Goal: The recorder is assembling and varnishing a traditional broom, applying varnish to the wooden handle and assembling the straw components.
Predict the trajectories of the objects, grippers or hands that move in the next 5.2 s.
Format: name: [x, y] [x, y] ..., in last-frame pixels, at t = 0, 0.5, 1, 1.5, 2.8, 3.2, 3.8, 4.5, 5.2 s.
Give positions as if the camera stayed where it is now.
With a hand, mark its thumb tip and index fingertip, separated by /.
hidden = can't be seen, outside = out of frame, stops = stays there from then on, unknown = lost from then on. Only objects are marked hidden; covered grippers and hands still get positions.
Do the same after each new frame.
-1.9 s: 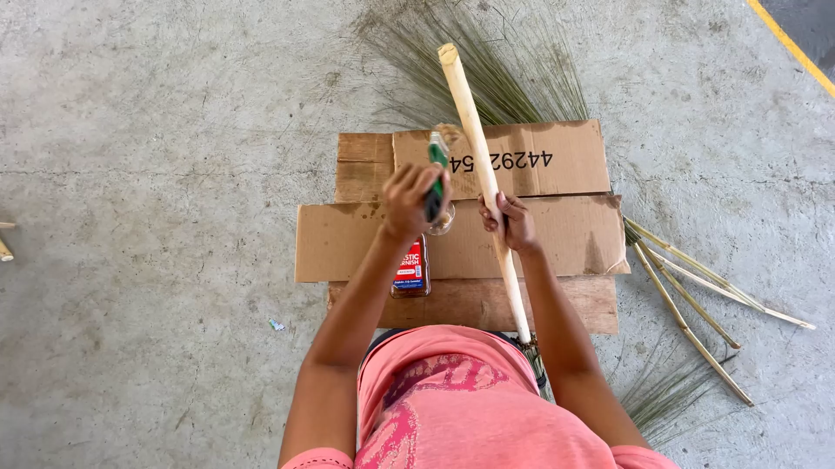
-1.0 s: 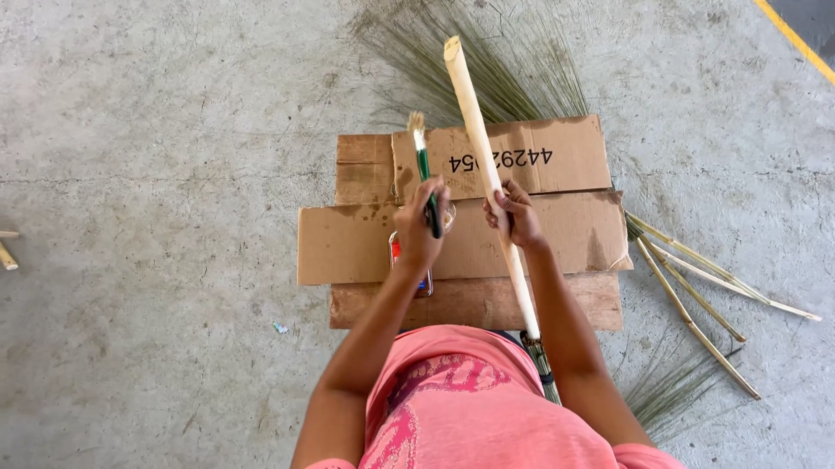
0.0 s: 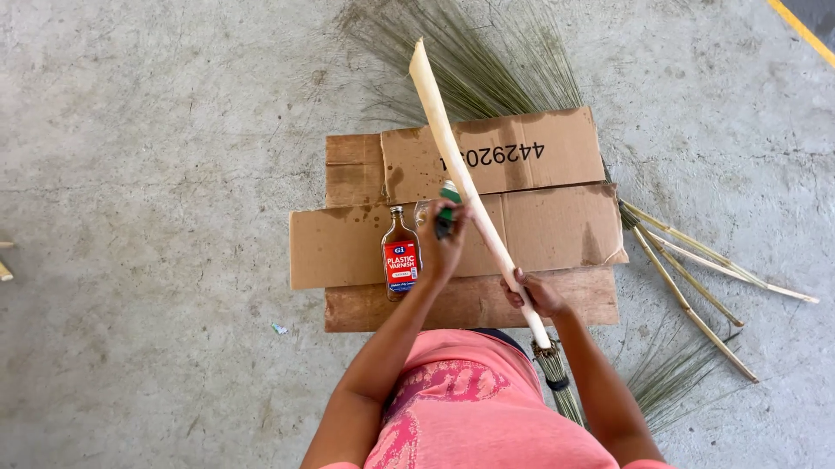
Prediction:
green-handled paintbrush: [447, 203] [369, 209] [341, 244] [384, 237] [486, 225] stops
green-bristled broom with pale wooden handle: [485, 228] [556, 206] [540, 193] [557, 188] [564, 185] [572, 184] [561, 172] [550, 174] [562, 179]
yellow straw broom with black binding: hidden hidden hidden [120, 421] [120, 421] [120, 421] [94, 421] [167, 297] [338, 199]
left hand: [468, 209]/[458, 209] [385, 231]/[387, 219] [372, 261]/[365, 260] [402, 254]/[402, 253] [275, 336]/[241, 326] unknown
right hand: [520, 266]/[500, 288] [562, 247]/[565, 252] [549, 233]/[549, 244] [564, 229]/[564, 242] [571, 228]/[569, 239] [574, 219]/[574, 234] [563, 207]/[565, 221] [555, 213]/[559, 228] [565, 223]/[565, 235]

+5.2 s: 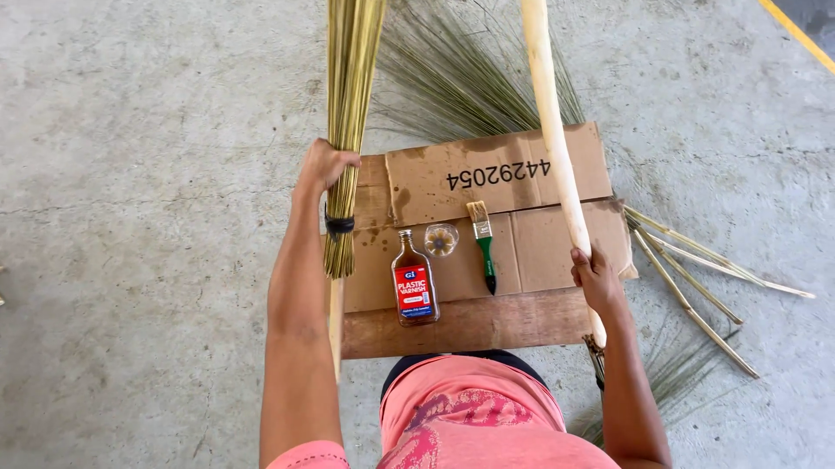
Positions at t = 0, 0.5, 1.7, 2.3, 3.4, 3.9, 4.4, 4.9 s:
green-handled paintbrush: [484, 245] [484, 245] [484, 245] [484, 245] [484, 245] [492, 244] [463, 222] [462, 246]
green-bristled broom with pale wooden handle: [570, 202] [565, 208] [550, 213] [545, 221] [538, 219] [548, 217] [556, 222] [543, 230]
yellow straw broom with black binding: [341, 224] [362, 193] [384, 172] [405, 146] [413, 146] [424, 152] stops
left hand: [354, 164]/[346, 169] [364, 147]/[354, 149] [393, 298]/[375, 287] [399, 255]/[382, 239] [405, 251]/[396, 238] [494, 279]/[505, 270] [465, 222]/[458, 220] [461, 252]/[469, 235]
right hand: [574, 247]/[573, 258] [576, 252]/[577, 274] [561, 254]/[559, 267] [557, 264]/[555, 275] [550, 266]/[547, 272] [557, 267]/[552, 262] [565, 270]/[562, 270] [552, 276]/[550, 279]

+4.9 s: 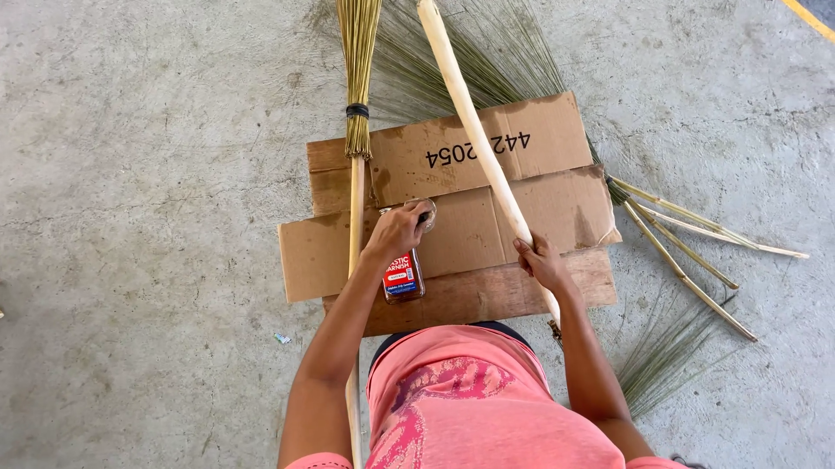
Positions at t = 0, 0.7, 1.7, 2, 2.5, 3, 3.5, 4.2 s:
green-handled paintbrush: [423, 216] [385, 199] [432, 145] [428, 122] [411, 128] [382, 147] [394, 160] [497, 94]
green-bristled broom with pale wooden handle: [504, 195] [490, 189] [474, 181] [474, 181] [494, 178] [594, 75] [574, 58] [490, 113]
left hand: [424, 224]/[429, 206] [380, 201]/[377, 196] [445, 156]/[437, 149] [449, 136]/[441, 131] [396, 136]/[392, 132] [361, 162]/[351, 146] [380, 173]/[378, 157] [464, 83]/[479, 85]
right hand: [515, 239]/[516, 243] [504, 239]/[504, 238] [486, 237]/[496, 231] [487, 239]/[498, 237] [520, 224]/[516, 229] [599, 90]/[592, 108] outside [419, 14]/outside

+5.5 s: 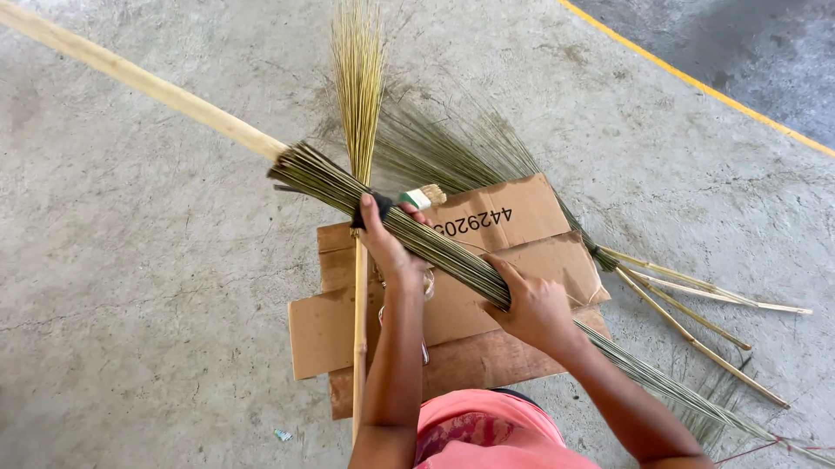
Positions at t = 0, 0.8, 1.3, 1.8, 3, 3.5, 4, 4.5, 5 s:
green-handled paintbrush: [402, 203] [195, 177] [257, 153] [329, 125] [357, 243] [362, 257] [333, 245] [389, 260] [401, 266]
green-bristled broom with pale wooden handle: [333, 185] [178, 209] [249, 182] [328, 151] [566, 202] [542, 229] [479, 238] [466, 269] [469, 271]
left hand: [361, 198]/[389, 197] [73, 144]/[115, 154] unknown

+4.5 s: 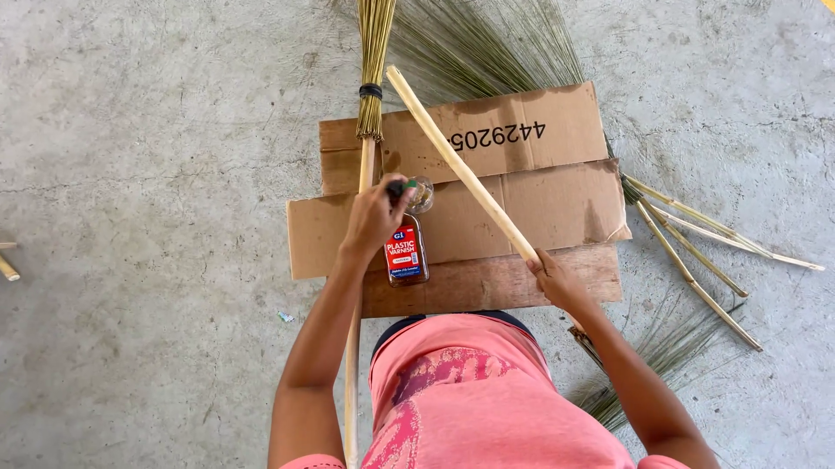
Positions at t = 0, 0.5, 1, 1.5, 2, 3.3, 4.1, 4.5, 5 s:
green-handled paintbrush: [406, 190] [417, 192] [409, 191] [402, 156] [435, 149] [433, 146] [411, 133] [428, 133] [415, 125]
green-bristled broom with pale wooden handle: [489, 205] [493, 209] [489, 205] [489, 205] [489, 208] [496, 207] [507, 197] [506, 208] [499, 216]
left hand: [413, 192]/[407, 188] [423, 194]/[417, 185] [417, 189]/[410, 187] [397, 150]/[391, 155] [448, 138]/[438, 144] [439, 135]/[425, 146] [425, 123]/[414, 132] [444, 130]/[429, 132] [429, 116]/[415, 126]
right hand: [528, 260]/[531, 259] [528, 260]/[529, 260] [529, 263]/[533, 272] [529, 265]/[537, 270] [528, 266]/[538, 268] [530, 270]/[543, 262] [544, 257]/[545, 274] [540, 261]/[539, 281] [536, 266]/[533, 283]

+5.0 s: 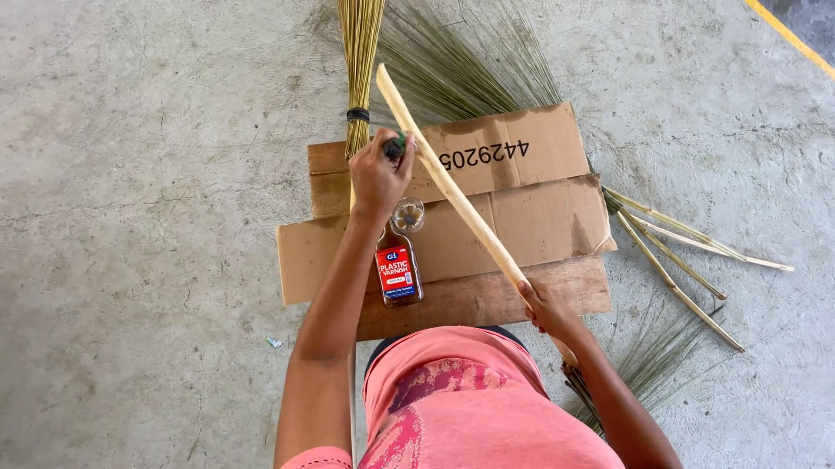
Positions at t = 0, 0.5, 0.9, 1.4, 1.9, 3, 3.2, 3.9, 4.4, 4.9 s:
green-handled paintbrush: [398, 146] [406, 169] [409, 154] [416, 183] [426, 178] [403, 189] [384, 173] [386, 171] [379, 183] [415, 213]
left hand: [412, 137]/[398, 146] [420, 161]/[407, 169] [425, 147]/[411, 154] [426, 174]/[416, 180] [441, 175]/[428, 178] [407, 181]/[401, 187] [392, 166]/[388, 175] [393, 155]/[387, 162] [384, 178]/[378, 185] [425, 205]/[421, 212]
right hand: [520, 280]/[518, 297] [517, 284]/[521, 289] [511, 280]/[522, 280] [529, 272]/[525, 289] [510, 278]/[518, 298] [509, 280]/[523, 299] [507, 283]/[522, 301] [507, 283]/[517, 283] [527, 267]/[524, 290] [516, 269]/[513, 293]

